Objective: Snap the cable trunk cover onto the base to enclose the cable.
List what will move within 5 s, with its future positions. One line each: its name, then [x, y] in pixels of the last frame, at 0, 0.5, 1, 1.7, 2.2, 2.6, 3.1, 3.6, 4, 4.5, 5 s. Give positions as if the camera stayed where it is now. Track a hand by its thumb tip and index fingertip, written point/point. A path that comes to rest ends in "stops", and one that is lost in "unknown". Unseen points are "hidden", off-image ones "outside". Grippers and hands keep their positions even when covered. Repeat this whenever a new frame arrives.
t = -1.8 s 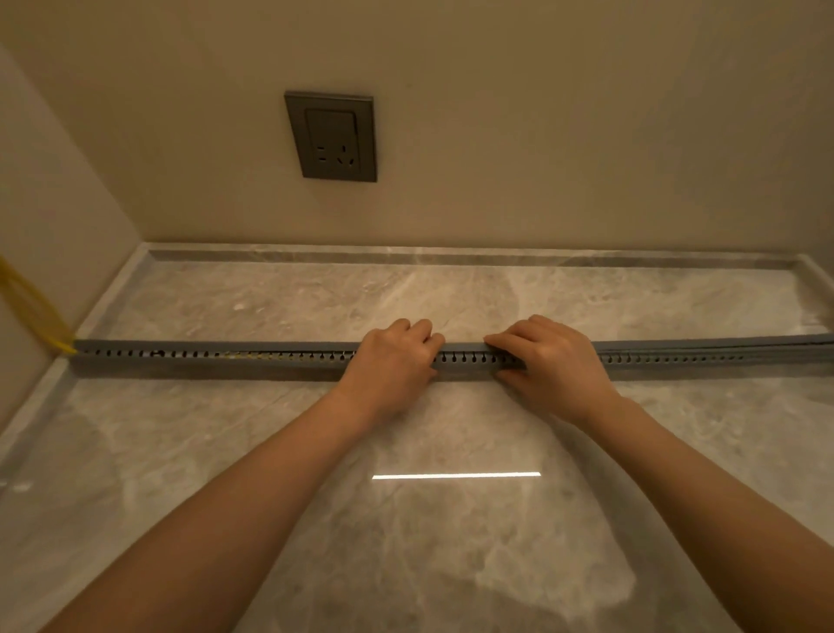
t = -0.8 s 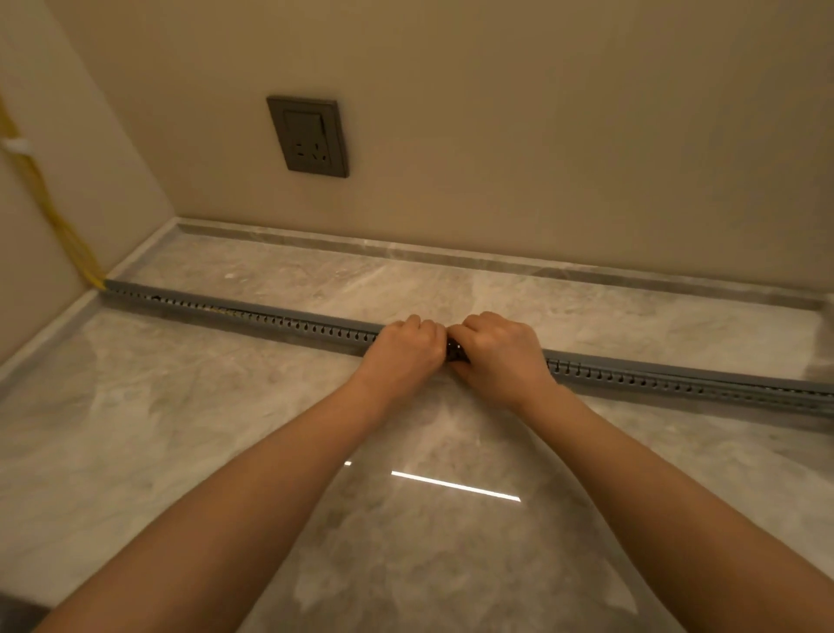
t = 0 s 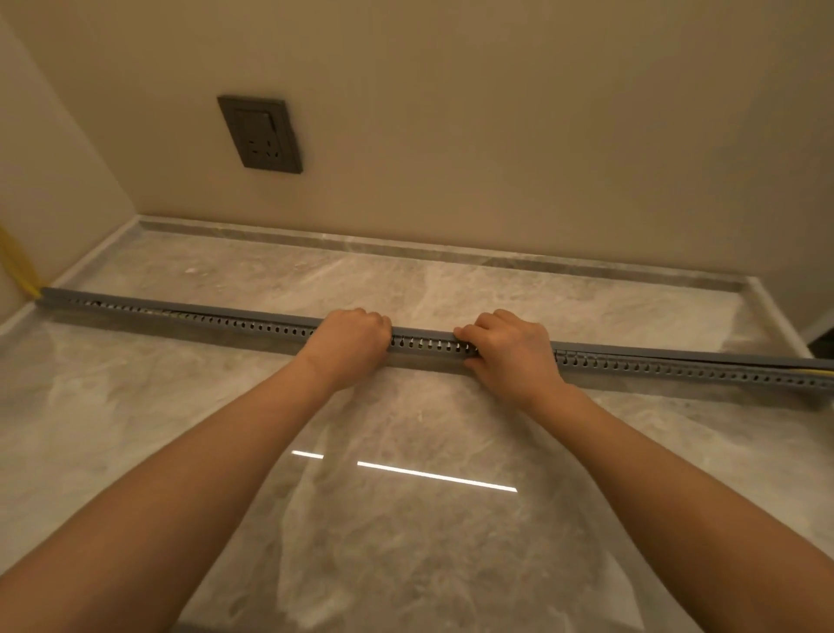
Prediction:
long grey slotted cable trunk with cover: [427, 341] [411, 341] [420, 342] [447, 343] [466, 347] [484, 347] [486, 343] [482, 339] [479, 337] [476, 338] [472, 338]
left hand: [386, 333]/[381, 324] [454, 345]/[448, 330] [453, 345]/[445, 334] [449, 344]/[440, 332] [449, 350]/[442, 335] [487, 349]/[481, 337] [496, 353]/[498, 348] [520, 355]/[512, 349] [516, 347]/[515, 342] stops
right hand: [474, 359]/[466, 339] [445, 349]/[458, 331] [453, 345]/[466, 345] [514, 364]/[514, 333] [549, 363]/[543, 337] [550, 360]/[543, 336] [525, 354]/[518, 346] [529, 352]/[520, 343] [532, 348]/[521, 341] [535, 361]/[548, 355] [539, 353]/[545, 341]

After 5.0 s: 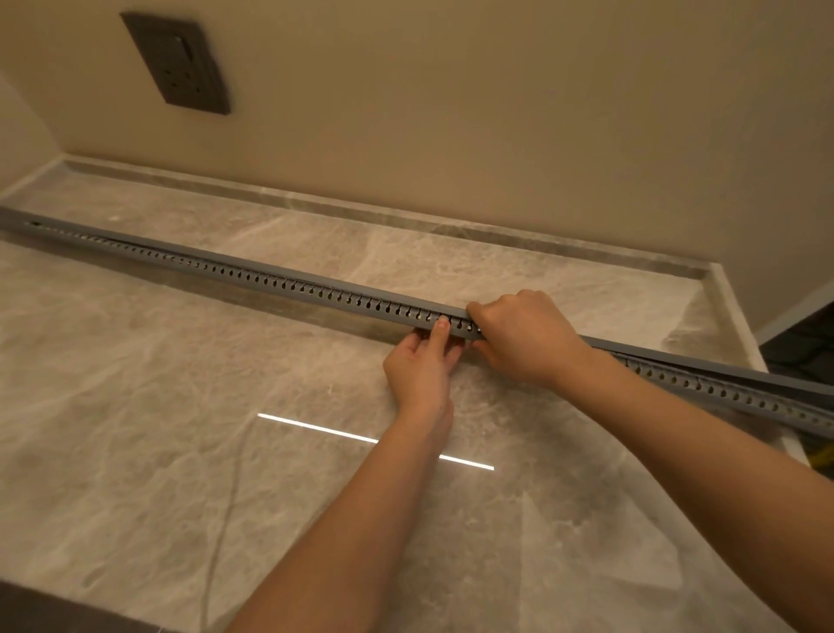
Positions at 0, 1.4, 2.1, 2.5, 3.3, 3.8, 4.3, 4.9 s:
long grey slotted cable trunk with cover: [397, 309] [407, 316] [442, 316] [468, 322] [508, 325] [529, 334] [544, 339] [564, 346]
left hand: [447, 323]/[450, 321] [438, 331]/[452, 326] [558, 341]/[561, 331] [567, 349]/[562, 328] [601, 357]/[578, 336] [671, 373]/[651, 354] [675, 374]/[648, 357] [705, 384]/[671, 364]
right hand: [467, 331]/[476, 318] [586, 384]/[585, 357] [577, 363]/[579, 341] [636, 377]/[625, 346] [683, 376]/[673, 349] [690, 379]/[685, 353] [801, 418]/[805, 384] [790, 408]/[789, 383]

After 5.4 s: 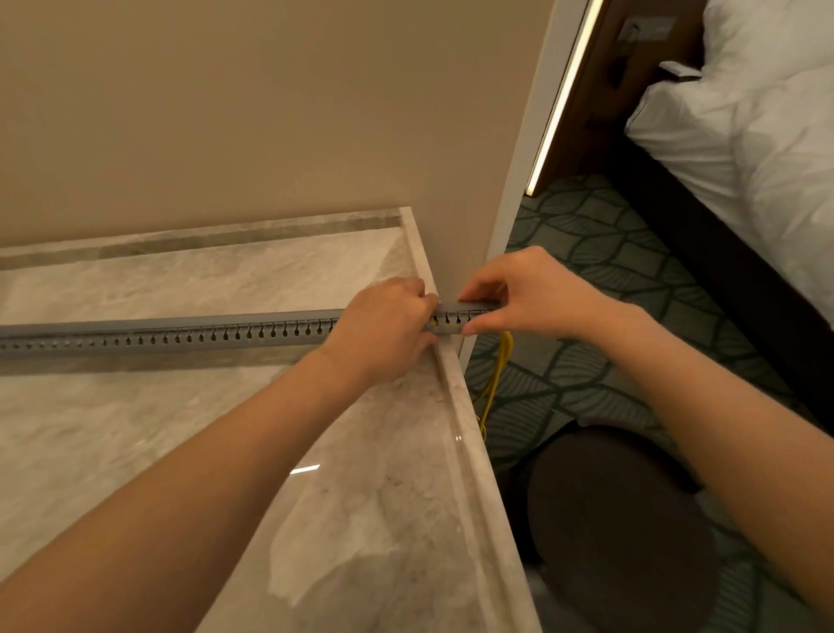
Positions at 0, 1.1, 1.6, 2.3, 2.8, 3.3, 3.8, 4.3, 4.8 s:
long grey slotted cable trunk with cover: [222, 330] [222, 339] [215, 339] [217, 337] [162, 346] [164, 308] [193, 287] [166, 286] [102, 270]
left hand: [444, 321]/[435, 298] [436, 323]/[426, 313] [435, 321]/[426, 315] [360, 322]/[372, 311] [248, 347]/[244, 305] [157, 286]/[149, 270] [190, 236]/[158, 235] [197, 259]/[168, 220] [9, 366]/outside
right hand: [457, 330]/[455, 303] [480, 332]/[504, 310] [480, 326]/[511, 311] [470, 324]/[496, 324] [303, 352]/[343, 324] [282, 270]/[312, 242] [300, 228]/[312, 199] [300, 237]/[298, 205] [35, 315]/[31, 270]

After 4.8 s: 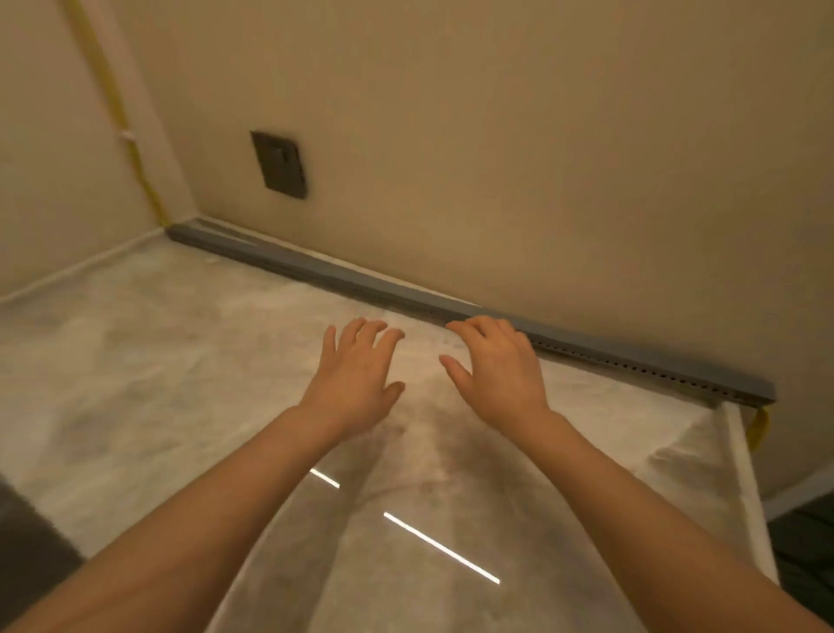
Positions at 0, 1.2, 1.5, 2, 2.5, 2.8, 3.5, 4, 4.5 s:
long grey slotted cable trunk with cover: [404, 300] [404, 300] [404, 300] [404, 332] [409, 319] stops
left hand: [407, 373]/[405, 322] [45, 274]/[58, 246] [102, 262]/[117, 242] [173, 211]/[186, 215] [185, 190]/[196, 193] [184, 187]/[197, 194] [182, 221]/[192, 191] [190, 221]/[192, 187] [199, 225]/[204, 197]
right hand: [440, 351]/[448, 320] [70, 238]/[89, 248] [142, 243]/[156, 233] [204, 250]/[221, 241] [225, 231]/[240, 224] [219, 229]/[233, 221] [219, 223]/[229, 212] [222, 219]/[237, 212] [217, 216]/[228, 209]

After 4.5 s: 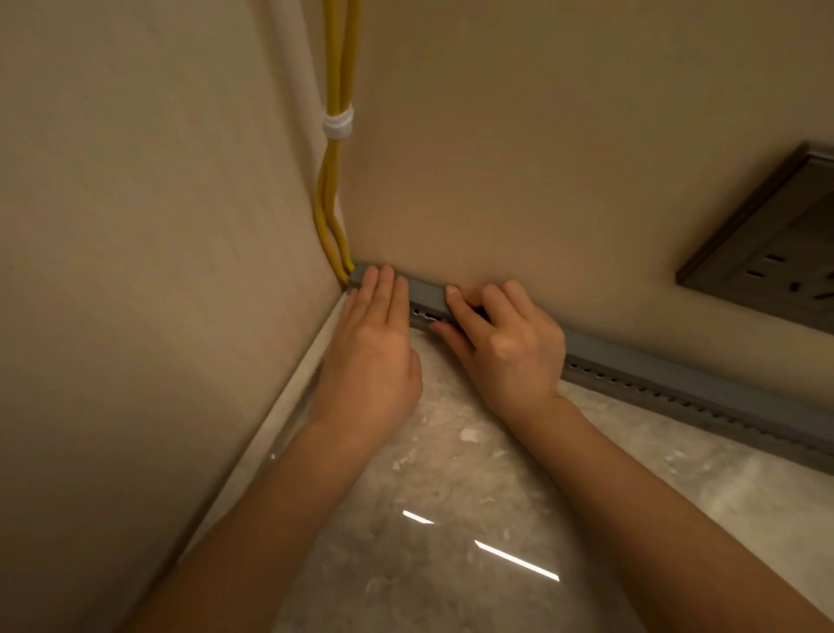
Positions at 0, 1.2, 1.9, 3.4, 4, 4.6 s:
long grey slotted cable trunk with cover: [639, 376] [724, 391] [754, 398] [790, 398] [809, 416] [807, 412]
left hand: [403, 335]/[397, 262] [425, 338]/[398, 261] [615, 389]/[529, 335] [681, 413]/[577, 361] outside outside
right hand: [440, 309]/[458, 288] [618, 469]/[620, 376] [627, 464]/[621, 375] [830, 486]/outside outside outside

